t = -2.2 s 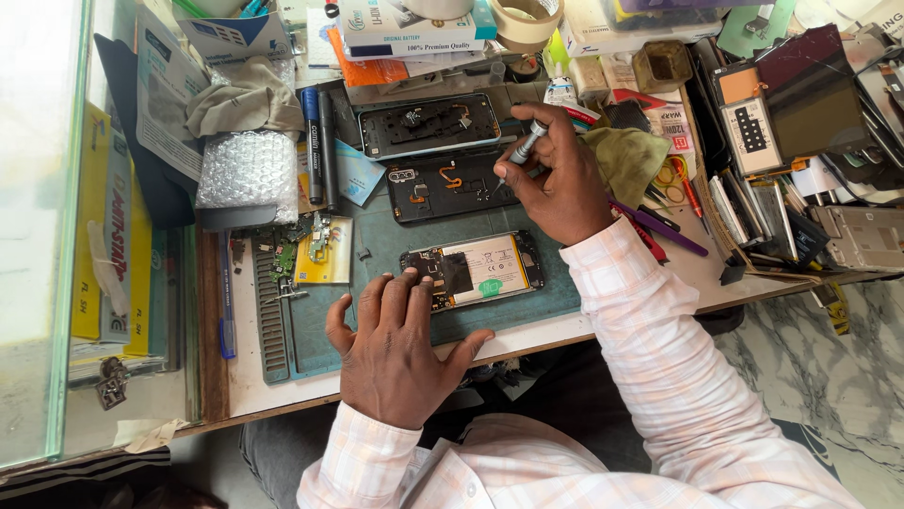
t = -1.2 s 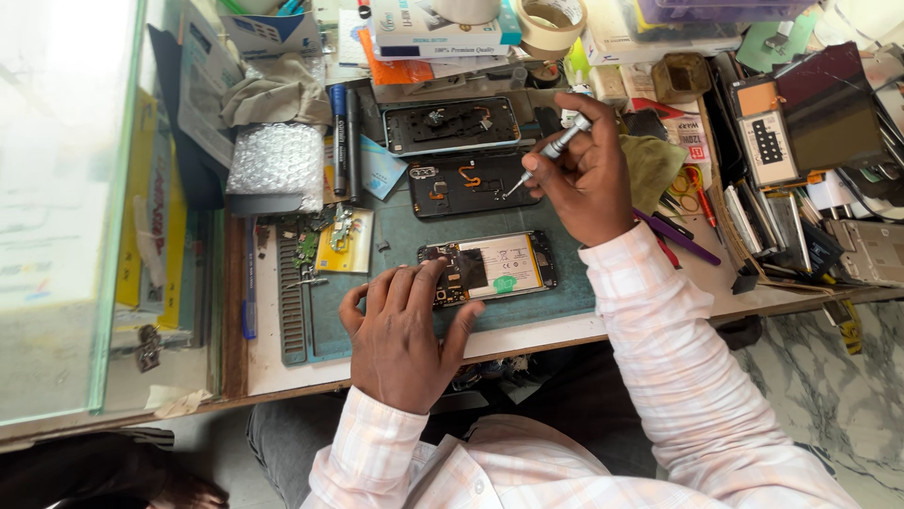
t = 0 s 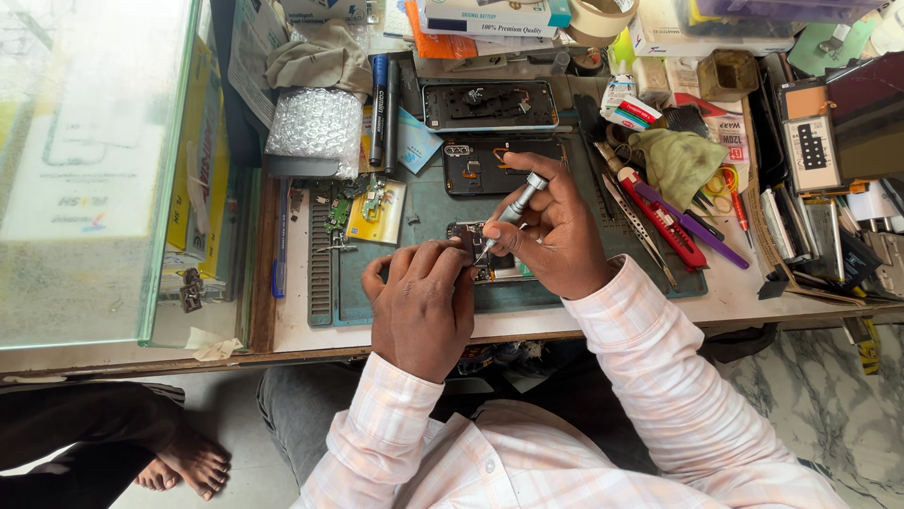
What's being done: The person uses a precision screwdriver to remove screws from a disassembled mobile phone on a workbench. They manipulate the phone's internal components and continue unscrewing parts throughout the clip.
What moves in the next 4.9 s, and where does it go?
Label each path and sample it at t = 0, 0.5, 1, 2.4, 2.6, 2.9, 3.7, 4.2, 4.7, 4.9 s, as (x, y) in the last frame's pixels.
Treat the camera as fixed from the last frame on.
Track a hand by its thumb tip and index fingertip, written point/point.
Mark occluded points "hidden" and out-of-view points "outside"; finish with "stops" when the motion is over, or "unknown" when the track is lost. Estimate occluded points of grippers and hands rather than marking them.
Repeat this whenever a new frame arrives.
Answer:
silver precision screwdriver: (514, 211) (512, 213) (510, 219) (506, 227) (507, 225) (532, 207) (515, 219) (507, 220) (516, 219) (503, 228)
right hand: (492, 233)/(509, 158) (491, 236)/(508, 164) (493, 233)/(509, 172) (487, 250)/(504, 181) (488, 249)/(504, 183) (509, 223)/(538, 156) (488, 234)/(508, 176) (487, 239)/(485, 179) (492, 230)/(500, 179) (492, 246)/(481, 187)

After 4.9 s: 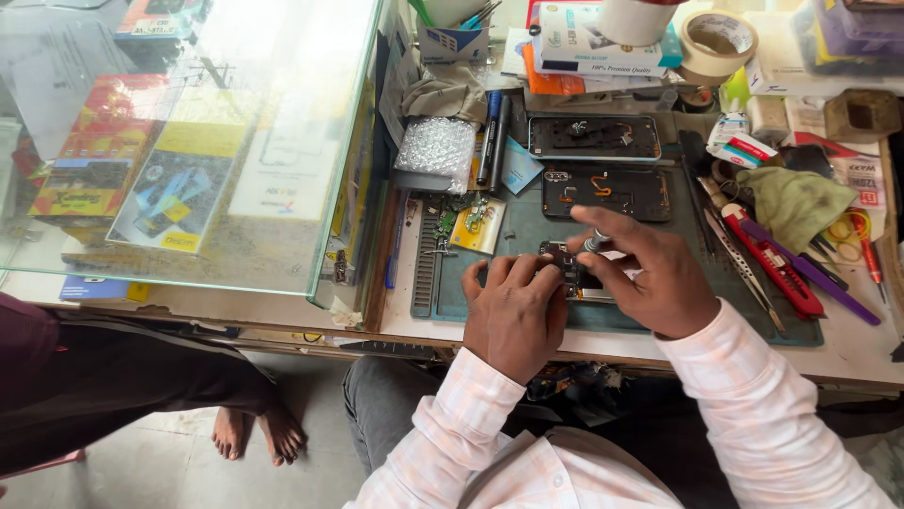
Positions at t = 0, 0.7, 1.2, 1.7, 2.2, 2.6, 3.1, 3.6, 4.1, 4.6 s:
silver precision screwdriver: (593, 245) (604, 233) (598, 227) (593, 236) (592, 241) (625, 249) (614, 258) (613, 256) (613, 271) (604, 275)
right hand: (580, 260)/(575, 206) (589, 255)/(597, 190) (589, 251)/(596, 185) (579, 254)/(587, 194) (582, 261)/(591, 200) (617, 262)/(660, 198) (604, 276)/(638, 212) (599, 274)/(632, 205) (594, 287)/(626, 227) (585, 287)/(606, 234)

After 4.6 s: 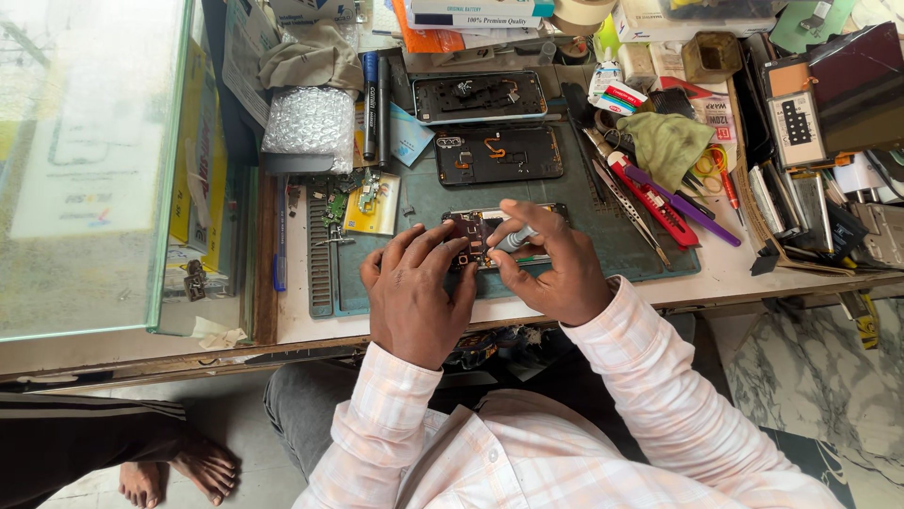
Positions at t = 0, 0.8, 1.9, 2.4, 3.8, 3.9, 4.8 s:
silver precision screwdriver: (511, 242) (500, 236) (504, 234) (506, 235) (579, 135) (576, 133) (513, 221)
right hand: (496, 256)/(506, 199) (493, 251)/(480, 197) (491, 253)/(490, 199) (492, 251)/(496, 198) (562, 145)/(590, 91) (557, 146)/(585, 92) (504, 240)/(524, 167)

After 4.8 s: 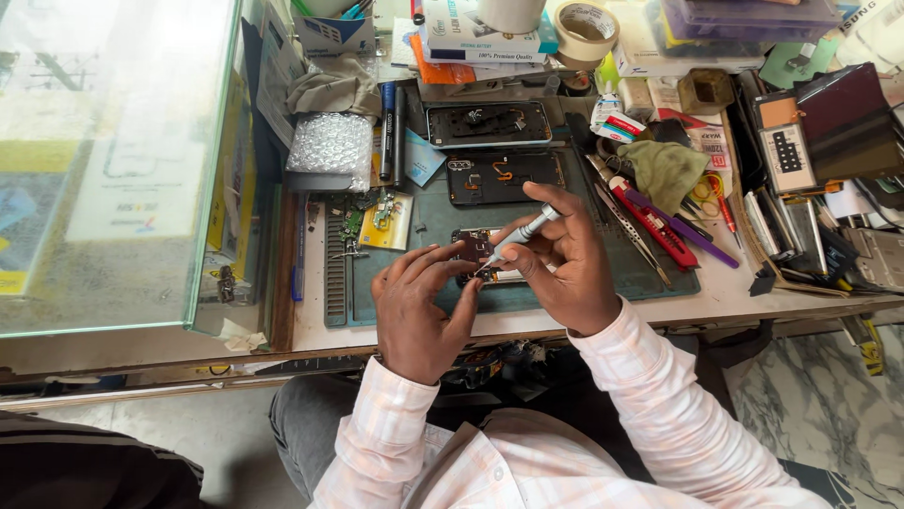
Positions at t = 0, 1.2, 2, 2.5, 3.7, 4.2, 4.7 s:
silver precision screwdriver: (518, 238) (518, 247) (534, 198) (487, 197) (470, 198) stops
left hand: (474, 285)/(472, 267) (471, 280)/(469, 270) (488, 285)/(471, 248) (492, 287)/(474, 258) stops
right hand: (510, 255)/(529, 188) (509, 266)/(524, 208) (519, 217)/(541, 148) (475, 219)/(476, 158) (459, 228)/(457, 157) (456, 224)/(463, 163) (455, 224)/(466, 167)

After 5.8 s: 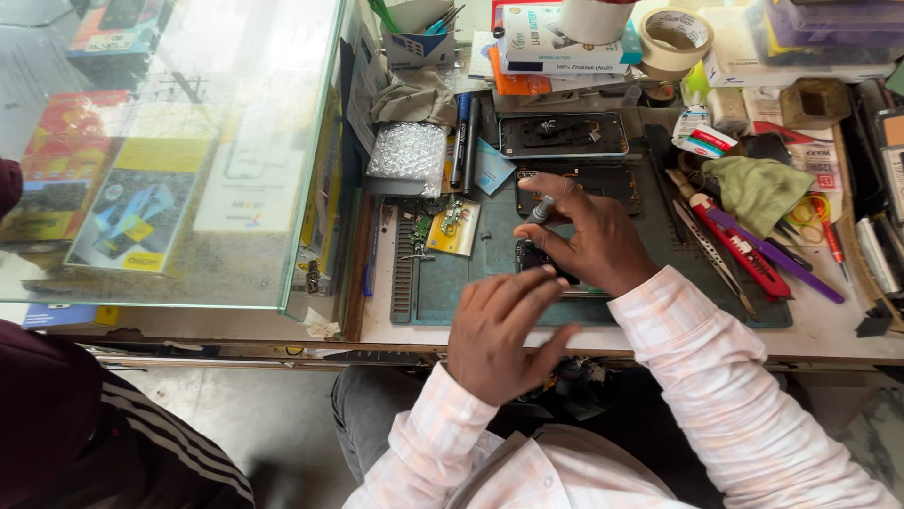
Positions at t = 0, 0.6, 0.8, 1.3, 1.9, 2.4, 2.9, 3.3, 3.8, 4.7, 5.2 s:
silver precision screwdriver: (540, 213) (538, 213) (551, 191) (654, 146) (643, 153) (650, 152) (645, 155) (560, 223) (558, 230) (559, 232) (559, 244)
left hand: (576, 326)/(559, 280) (541, 282)/(499, 221) (541, 289)/(516, 241) (544, 286)/(523, 248) (540, 289)/(522, 251) (539, 287)/(520, 251) (537, 282)/(520, 248) (525, 289)/(525, 256) (524, 287)/(527, 269) (519, 288)/(522, 276) (513, 277)/(516, 267)
right hand: (519, 236)/(528, 176) (529, 231)/(525, 175) (543, 214)/(550, 147) (632, 147)/(680, 95) (620, 155)/(660, 106) (625, 153)/(665, 103) (621, 155)/(662, 101) (544, 242)/(557, 170) (542, 247)/(560, 178) (543, 253)/(565, 180) (542, 266)/(571, 213)

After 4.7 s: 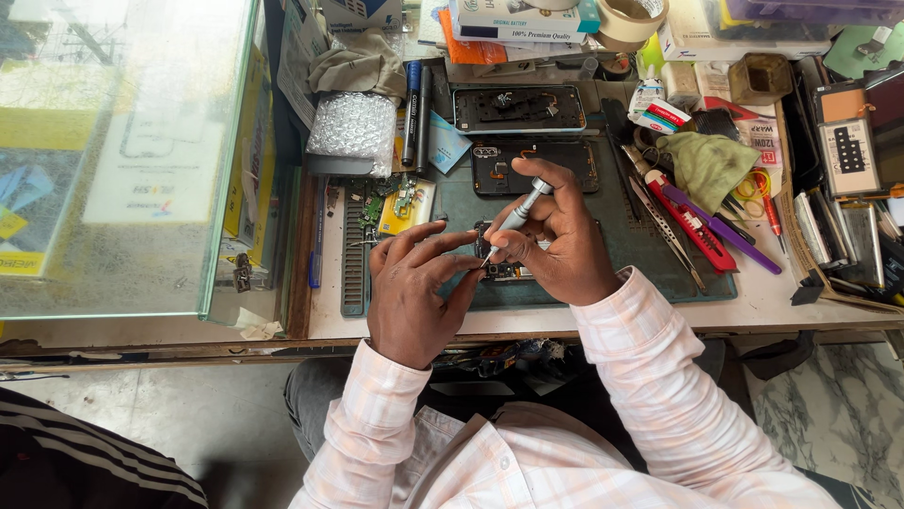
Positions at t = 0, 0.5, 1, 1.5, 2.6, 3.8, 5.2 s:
silver precision screwdriver: (516, 218) (516, 231) (514, 234) (516, 235) (496, 250) (492, 258) (496, 248)
left hand: (475, 277)/(478, 266) (469, 267)/(472, 256) (468, 268)/(474, 254) (458, 267)/(460, 248) (465, 273)/(460, 254) (467, 264)/(463, 250) (465, 275)/(466, 243)
right hand: (499, 241)/(521, 163) (498, 255)/(528, 199) (497, 259)/(525, 204) (495, 252)/(509, 195) (496, 262)/(484, 218) (485, 274)/(471, 224) (481, 276)/(487, 210)

